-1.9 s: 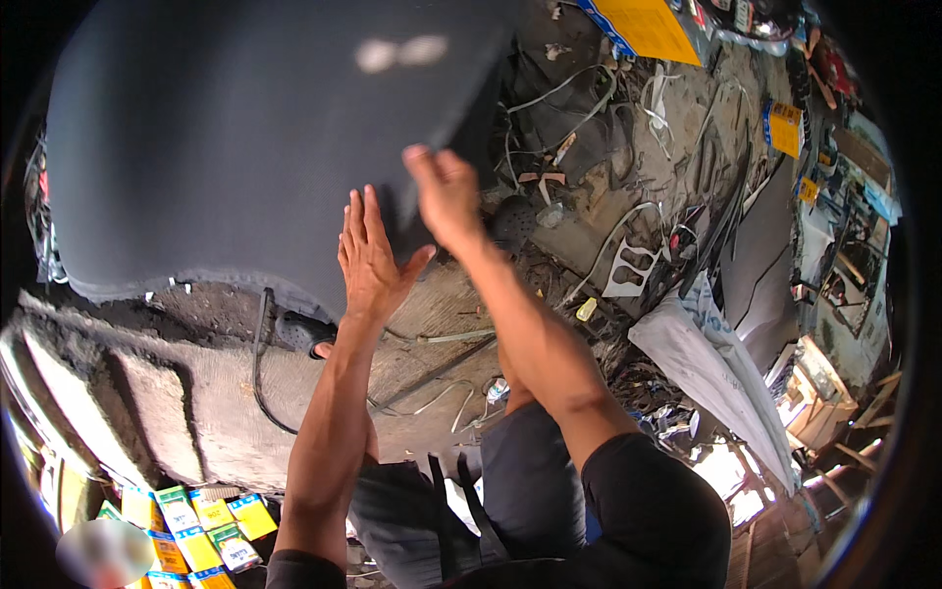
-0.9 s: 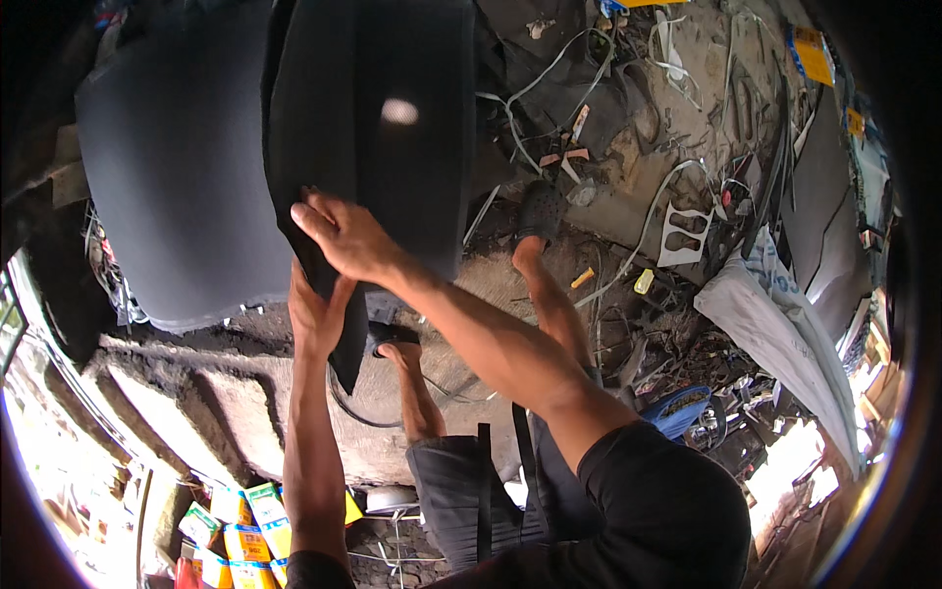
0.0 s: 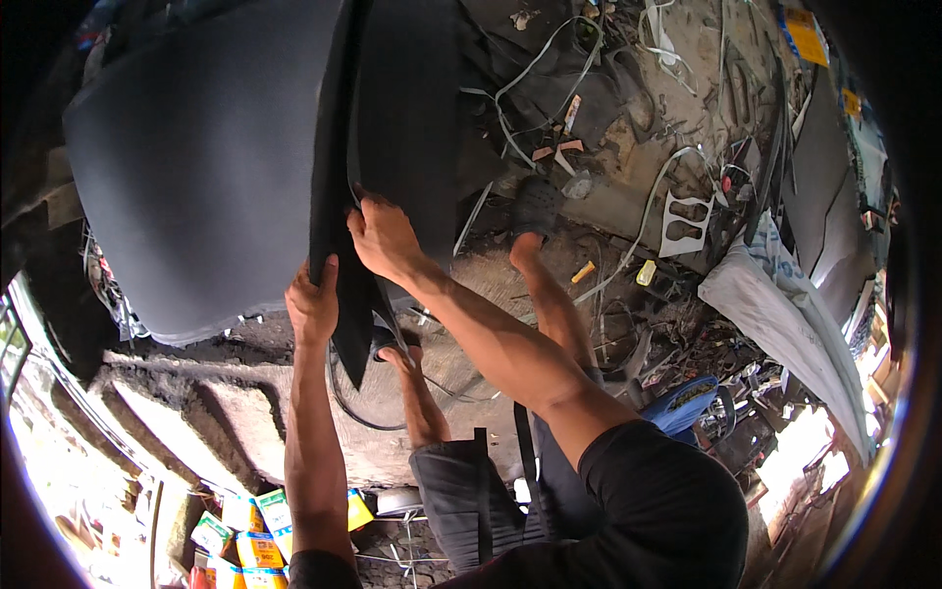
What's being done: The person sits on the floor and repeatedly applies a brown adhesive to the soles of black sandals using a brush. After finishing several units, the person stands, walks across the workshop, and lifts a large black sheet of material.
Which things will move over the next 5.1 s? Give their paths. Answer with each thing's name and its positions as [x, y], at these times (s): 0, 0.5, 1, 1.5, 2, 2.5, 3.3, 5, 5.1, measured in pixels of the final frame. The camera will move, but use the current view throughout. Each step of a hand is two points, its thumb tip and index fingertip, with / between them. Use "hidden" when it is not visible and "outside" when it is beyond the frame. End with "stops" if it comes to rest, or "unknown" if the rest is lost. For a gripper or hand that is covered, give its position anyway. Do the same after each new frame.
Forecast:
bunch of large black rubber sheets: [302, 162] [310, 172] [304, 163] [317, 176] [325, 167] [319, 155] [208, 207] [310, 203] [313, 198]
left hand: [338, 260]/[330, 260] [348, 262]/[337, 275] [353, 276]/[342, 279] [358, 260]/[346, 264] [362, 265]/[349, 268] [364, 266]/[350, 267] [192, 444]/[192, 436] [328, 454]/[318, 435] [333, 447]/[324, 427]
right hand: [353, 210]/[358, 201] [422, 156]/[435, 153] [343, 219]/[353, 218] [418, 166]/[444, 145] [382, 198]/[379, 186] [383, 186]/[403, 198] [175, 424]/[218, 415] [319, 446]/[346, 440] [325, 434]/[352, 430]

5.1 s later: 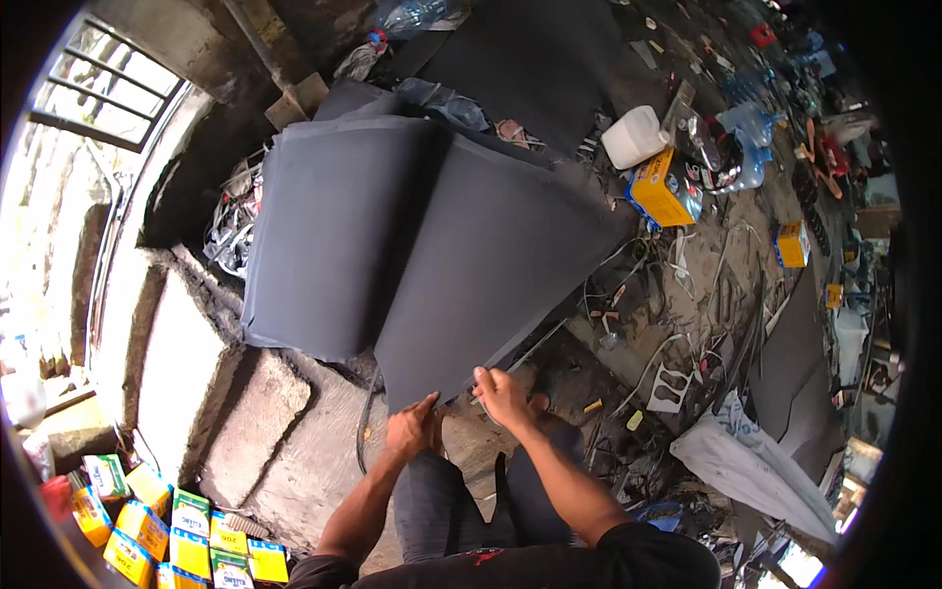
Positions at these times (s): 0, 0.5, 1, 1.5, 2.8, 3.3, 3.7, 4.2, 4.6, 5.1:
left hand: [432, 411]/[434, 393] [432, 417]/[428, 414] [360, 372]/[356, 369] [379, 534]/[378, 535] [399, 391]/[402, 396] [580, 286]/[577, 284] [678, 240]/[676, 249] unknown
right hand: [479, 368]/[480, 385] [565, 349]/[563, 348] [574, 276]/[574, 278] [369, 124]/[387, 107] [568, 479]/[566, 483] [709, 409]/[698, 410] [728, 396]/[719, 396] [790, 345]/[787, 343] [835, 268]/[832, 269] [806, 213]/[805, 210]

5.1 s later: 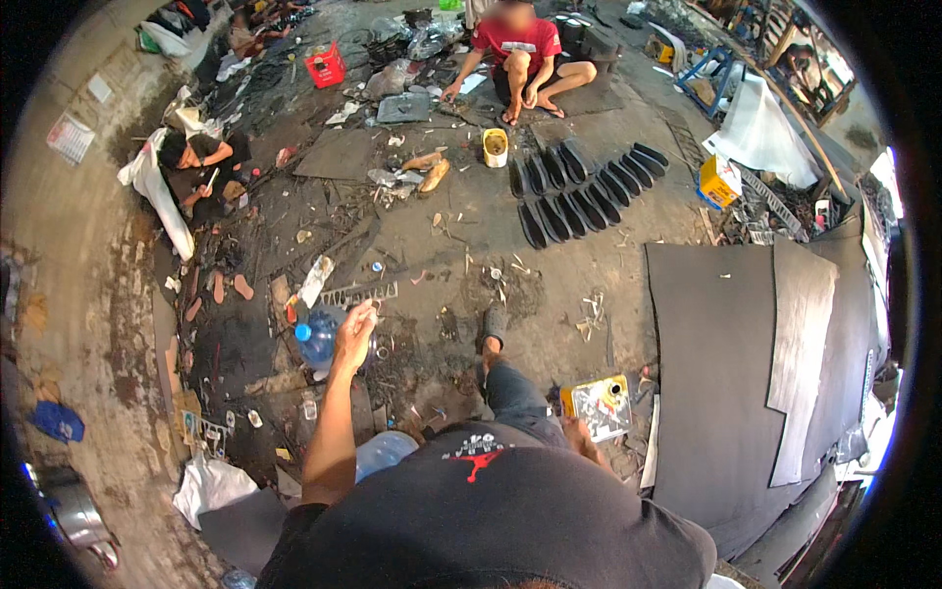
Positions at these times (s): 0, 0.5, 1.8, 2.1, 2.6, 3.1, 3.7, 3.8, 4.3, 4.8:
knife with dark handle: hidden hidden [465, 77] [463, 73] [360, 83] [337, 220] [343, 449] [357, 499] [431, 587] outside
left hand: [370, 322]/[367, 310] [357, 342]/[361, 348] [394, 113]/[397, 120] [417, 107]/[424, 116] [421, 150]/[432, 167] [520, 182]/[518, 180] [511, 282]/[507, 281] [524, 317]/[520, 315] [638, 585]/[637, 581] outside
right hand: [559, 417]/[554, 419] [515, 165]/[518, 171] [468, 80]/[467, 76] [468, 74]/[467, 71] [375, 80]/[375, 79] [345, 201]/[342, 202] [344, 430]/[339, 431] [361, 484]/[355, 484] [430, 580]/[424, 581] outside

